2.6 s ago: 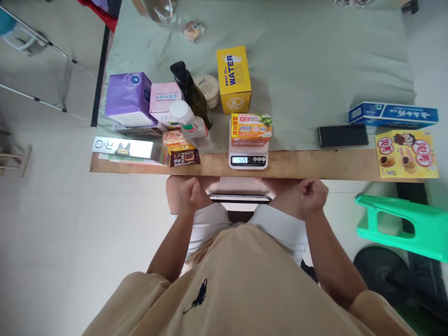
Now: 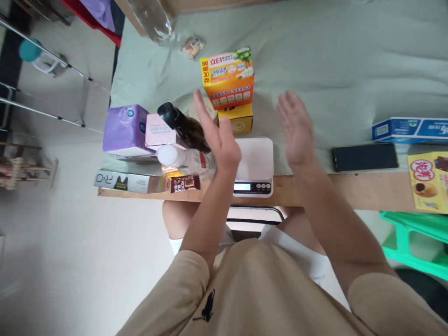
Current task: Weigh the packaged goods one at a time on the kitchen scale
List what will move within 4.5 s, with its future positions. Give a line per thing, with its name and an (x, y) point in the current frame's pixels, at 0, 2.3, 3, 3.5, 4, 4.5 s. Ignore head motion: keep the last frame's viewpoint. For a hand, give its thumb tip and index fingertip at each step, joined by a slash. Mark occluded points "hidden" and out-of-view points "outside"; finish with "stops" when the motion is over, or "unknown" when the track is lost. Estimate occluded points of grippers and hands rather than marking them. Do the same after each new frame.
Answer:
yellow cream puff snack box: (430, 182) (247, 158) (252, 155) stops
left hand: (224, 120)/(199, 89) (234, 189)/(225, 162) (209, 223)/(208, 228) (209, 232)/(210, 235) (207, 229)/(213, 232) (227, 203)/(224, 179)
right hand: (288, 106)/(281, 93) (266, 177)/(267, 158) (327, 215)/(314, 207) (339, 231)/(322, 222) (333, 226)/(318, 220) (281, 196)/(280, 184)

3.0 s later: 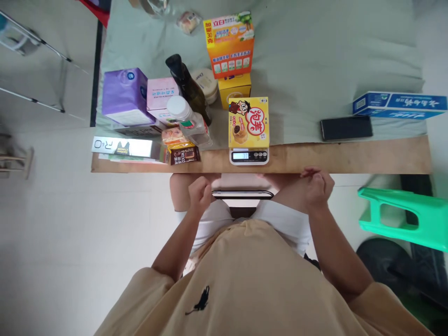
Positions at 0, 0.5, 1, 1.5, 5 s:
blue toothpaste box: (400, 105) (400, 105) (400, 105) (400, 105) (260, 127)
left hand: (211, 184)/(208, 193) (211, 190)/(210, 199) (210, 187)/(213, 196) (227, 164)/(223, 147) (214, 132)/(216, 121)
right hand: (314, 173)/(304, 171) (324, 185)/(310, 182) (320, 182)/(306, 181) (275, 158)/(274, 150) (300, 136)/(298, 120)

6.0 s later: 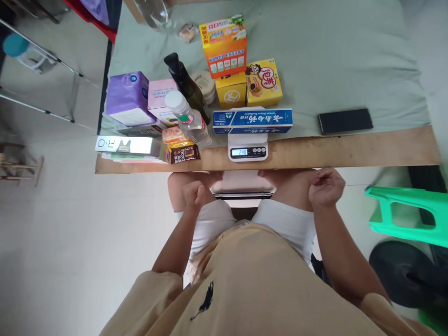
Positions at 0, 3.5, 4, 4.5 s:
blue toothpaste box: (253, 120) (397, 139) (374, 148) (374, 148)
left hand: (207, 186)/(203, 174) (386, 162)/(372, 149) (259, 182)/(264, 179) (70, 167)/(75, 162)

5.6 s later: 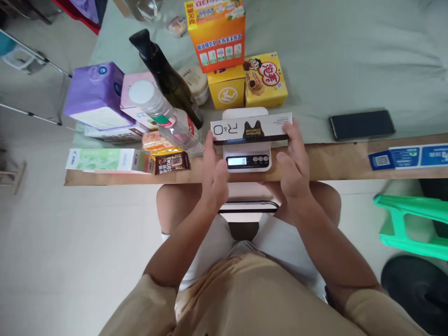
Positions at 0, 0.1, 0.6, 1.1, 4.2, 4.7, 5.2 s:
silver and black R&O box: (251, 129) (252, 126) (441, 151) stops
green and white toothpaste box: (109, 160) (109, 160) (109, 160) (109, 160) (109, 160) (118, 161) (82, 185)
left hand: (219, 164)/(210, 131) (222, 151)/(214, 122) (213, 175)/(210, 187) (213, 177)/(206, 192) (145, 195)/(170, 193) (44, 172)/(61, 163) unknown
right hand: (274, 156)/(284, 126) (272, 148)/(282, 120) (318, 151)/(308, 145) (305, 157)/(296, 156) (257, 206)/(255, 189) (127, 194)/(130, 158) (133, 241)/(143, 181)

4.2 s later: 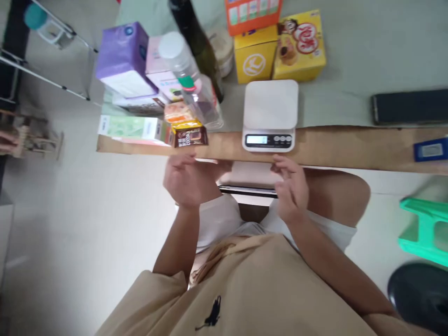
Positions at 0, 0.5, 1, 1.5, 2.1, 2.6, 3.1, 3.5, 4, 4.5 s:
green and white toothpaste box: (133, 129) (130, 132) (98, 144) (273, 109) (271, 95) stops
left hand: (167, 158)/(188, 162) (79, 133)/(92, 128) unknown
right hand: (274, 182)/(274, 165) (149, 160)/(151, 125) (156, 196)/(167, 140) (300, 135)/(327, 88) (307, 125)/(323, 93) (323, 178)/(309, 181) (275, 185)/(271, 191) (275, 181)/(274, 188) (277, 183)/(272, 185) unknown

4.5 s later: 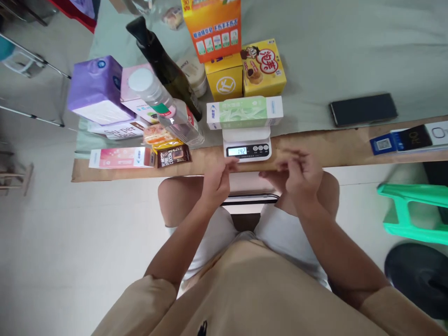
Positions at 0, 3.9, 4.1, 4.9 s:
pink and white toothpaste box: (121, 158) (219, 162) (261, 128) (251, 115)
left hand: (228, 167)/(238, 167) (187, 226)/(182, 181) (238, 178)/(233, 140) (219, 167)/(212, 179)

